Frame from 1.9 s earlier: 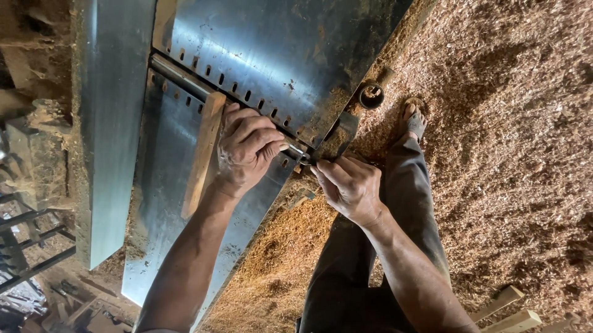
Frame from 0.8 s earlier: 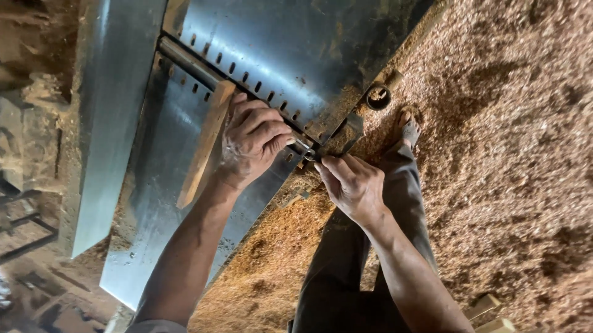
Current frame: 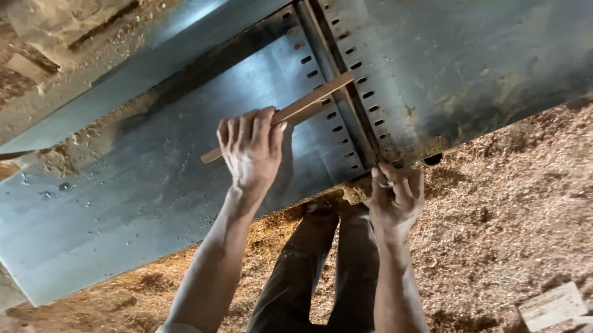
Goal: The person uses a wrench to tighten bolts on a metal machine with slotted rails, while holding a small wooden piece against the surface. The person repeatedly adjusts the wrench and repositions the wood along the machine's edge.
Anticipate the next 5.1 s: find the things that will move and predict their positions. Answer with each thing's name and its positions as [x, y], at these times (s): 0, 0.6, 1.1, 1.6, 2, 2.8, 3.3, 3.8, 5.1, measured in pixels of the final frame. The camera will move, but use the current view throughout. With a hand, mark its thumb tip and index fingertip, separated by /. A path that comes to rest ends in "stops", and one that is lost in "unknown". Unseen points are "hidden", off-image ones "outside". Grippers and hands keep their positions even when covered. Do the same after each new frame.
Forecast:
wooden stick: [278, 117] [296, 120] [299, 122] [307, 138] [307, 138] [280, 94] [252, 78] [202, 127] [202, 127]
small metal wrench: [386, 180] [393, 179] [392, 178] [391, 181] [391, 183] [392, 184] [402, 171] [413, 156] hidden
left hand: [284, 121]/[270, 108] [299, 123]/[286, 116] [303, 120]/[290, 119] [310, 135]/[300, 134] [309, 136]/[299, 134] [282, 94]/[271, 90] [251, 77]/[242, 72] [354, 184]/[335, 152] [377, 171]/[348, 142]
right hand: [380, 167]/[379, 165] [383, 165]/[380, 164] [383, 166]/[379, 165] [383, 165]/[379, 166] [379, 167]/[378, 167] [380, 167]/[381, 165] [385, 167]/[384, 164] [418, 173]/[419, 154] [399, 167]/[399, 170]

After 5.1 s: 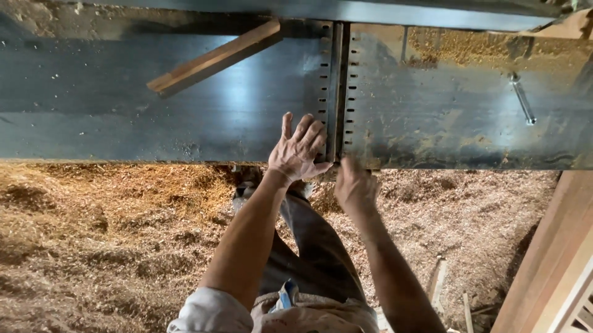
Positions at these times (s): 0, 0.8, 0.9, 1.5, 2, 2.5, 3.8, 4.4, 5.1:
small metal wrench: hidden [349, 133] [343, 137] [339, 167] [349, 134] [347, 139] [349, 130] [356, 103] [350, 104]
right hand: [342, 168]/[340, 170] [350, 140]/[344, 139] [347, 137]/[340, 138] [342, 172]/[342, 172] [350, 136]/[350, 133] [351, 146]/[348, 143] [350, 133]/[352, 131] [351, 108]/[351, 106] [348, 103]/[350, 106]

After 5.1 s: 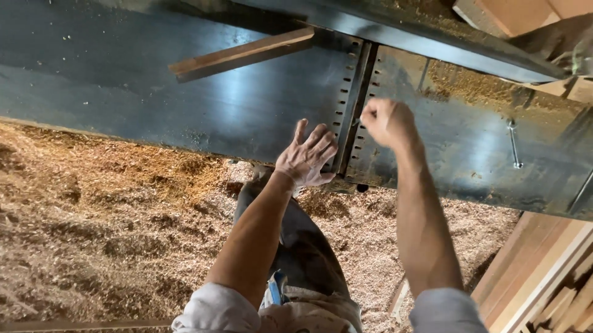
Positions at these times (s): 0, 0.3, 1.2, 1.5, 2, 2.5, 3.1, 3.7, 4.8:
small metal wrench: [364, 119] [355, 136] [365, 121] [358, 130] [377, 101] [369, 101] [375, 103] [368, 99] [380, 78]
right hand: [364, 119]/[363, 121] [354, 155]/[354, 140] [363, 125]/[363, 125] [362, 134]/[361, 132] [376, 103]/[375, 101] [372, 101]/[370, 103] [374, 105]/[374, 102] [370, 99]/[368, 102] [381, 84]/[380, 80]

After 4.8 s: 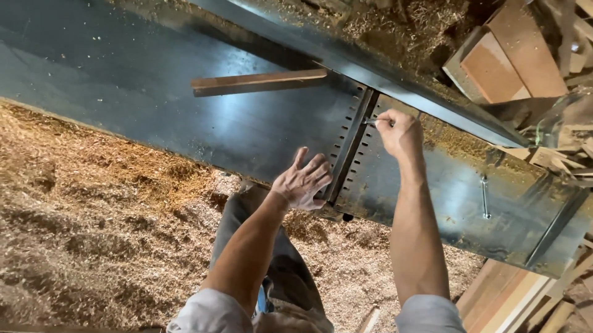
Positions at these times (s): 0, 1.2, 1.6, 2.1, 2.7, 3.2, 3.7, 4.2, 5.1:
small metal wrench: [377, 120] [368, 134] [373, 127] [366, 130] [375, 127] [376, 117] [370, 123] [382, 113] [381, 102]
right hand: [377, 125]/[376, 122] [371, 139]/[371, 142] [374, 131]/[373, 134] [367, 136]/[366, 138] [382, 135]/[384, 133] [382, 117]/[381, 114] [371, 120]/[371, 124] [384, 119]/[385, 122] [379, 105]/[380, 104]

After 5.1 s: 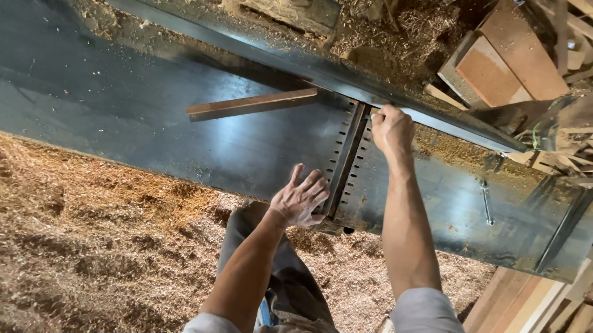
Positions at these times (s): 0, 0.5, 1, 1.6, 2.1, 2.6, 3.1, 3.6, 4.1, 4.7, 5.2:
small metal wrench: [373, 116] [370, 120] [372, 119] [371, 120] [369, 139] [367, 140] [364, 137] [366, 139] [361, 146] stops
right hand: [372, 118]/[373, 118] [371, 123]/[373, 126] [372, 122]/[375, 123] [372, 123]/[373, 125] [371, 146]/[372, 142] [371, 145]/[370, 142] [367, 141]/[366, 143] [370, 143]/[371, 146] [370, 142]/[368, 146] [358, 140]/[365, 140] [365, 139]/[367, 144]

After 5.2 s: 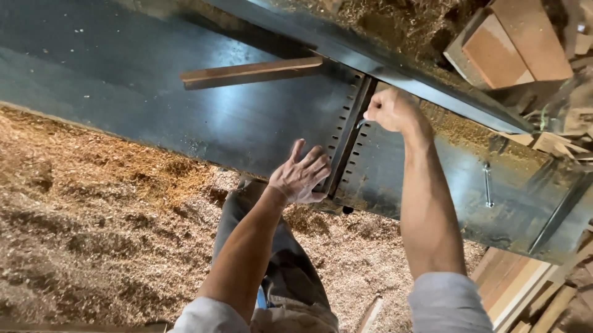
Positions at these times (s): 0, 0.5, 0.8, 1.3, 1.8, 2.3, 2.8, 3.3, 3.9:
small metal wrench: [363, 121] [353, 150] [350, 153] [350, 154] [348, 172] [347, 170] [346, 168] [345, 182] [340, 168]
right hand: [369, 115]/[371, 120] [355, 152]/[358, 155] [352, 158]/[353, 160] [352, 158]/[351, 161] [349, 177]/[348, 178] [349, 173]/[349, 174] [347, 172]/[348, 174] [348, 183]/[347, 189] [340, 174]/[340, 172]

